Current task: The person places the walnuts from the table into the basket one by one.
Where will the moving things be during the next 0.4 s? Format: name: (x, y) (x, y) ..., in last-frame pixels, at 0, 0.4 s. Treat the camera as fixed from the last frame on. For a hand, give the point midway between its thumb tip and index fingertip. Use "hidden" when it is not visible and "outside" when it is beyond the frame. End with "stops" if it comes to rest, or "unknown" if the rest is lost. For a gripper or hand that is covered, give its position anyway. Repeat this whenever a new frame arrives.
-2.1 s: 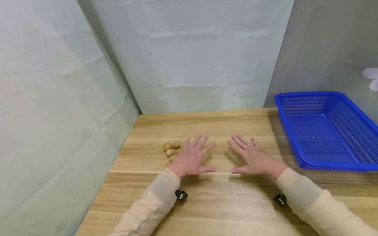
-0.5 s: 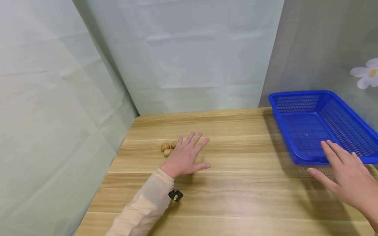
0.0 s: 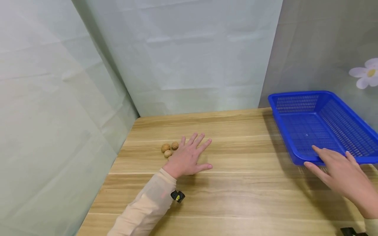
right hand: (303, 155) (290, 154)

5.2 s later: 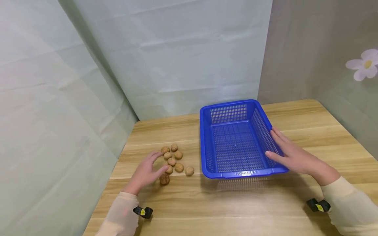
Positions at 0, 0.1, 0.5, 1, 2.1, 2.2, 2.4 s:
dark brown walnut: (164, 179) (164, 179) (165, 178) (164, 177) (190, 148) (196, 143) hidden
left hand: (159, 160) (157, 164) (159, 175) (160, 179) (187, 149) (192, 144) unknown

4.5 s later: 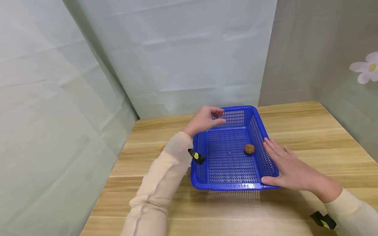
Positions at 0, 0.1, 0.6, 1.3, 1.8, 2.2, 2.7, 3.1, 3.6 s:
light brown walnut: hidden hidden (169, 169) (169, 169) (169, 168) (167, 168) (174, 152) (191, 139) (219, 120)

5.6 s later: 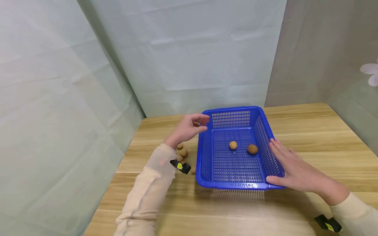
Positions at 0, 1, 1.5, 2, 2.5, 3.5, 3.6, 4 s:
light brown walnut: (194, 170) (193, 170) (193, 169) (193, 168) (189, 158) (207, 129) (212, 127) (228, 119)

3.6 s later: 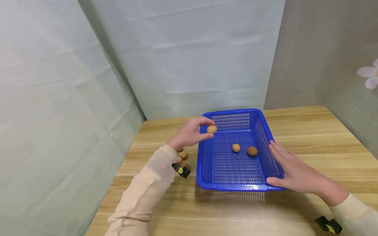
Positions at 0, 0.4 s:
light brown walnut: (212, 129) (228, 122)
left hand: (208, 131) (224, 123)

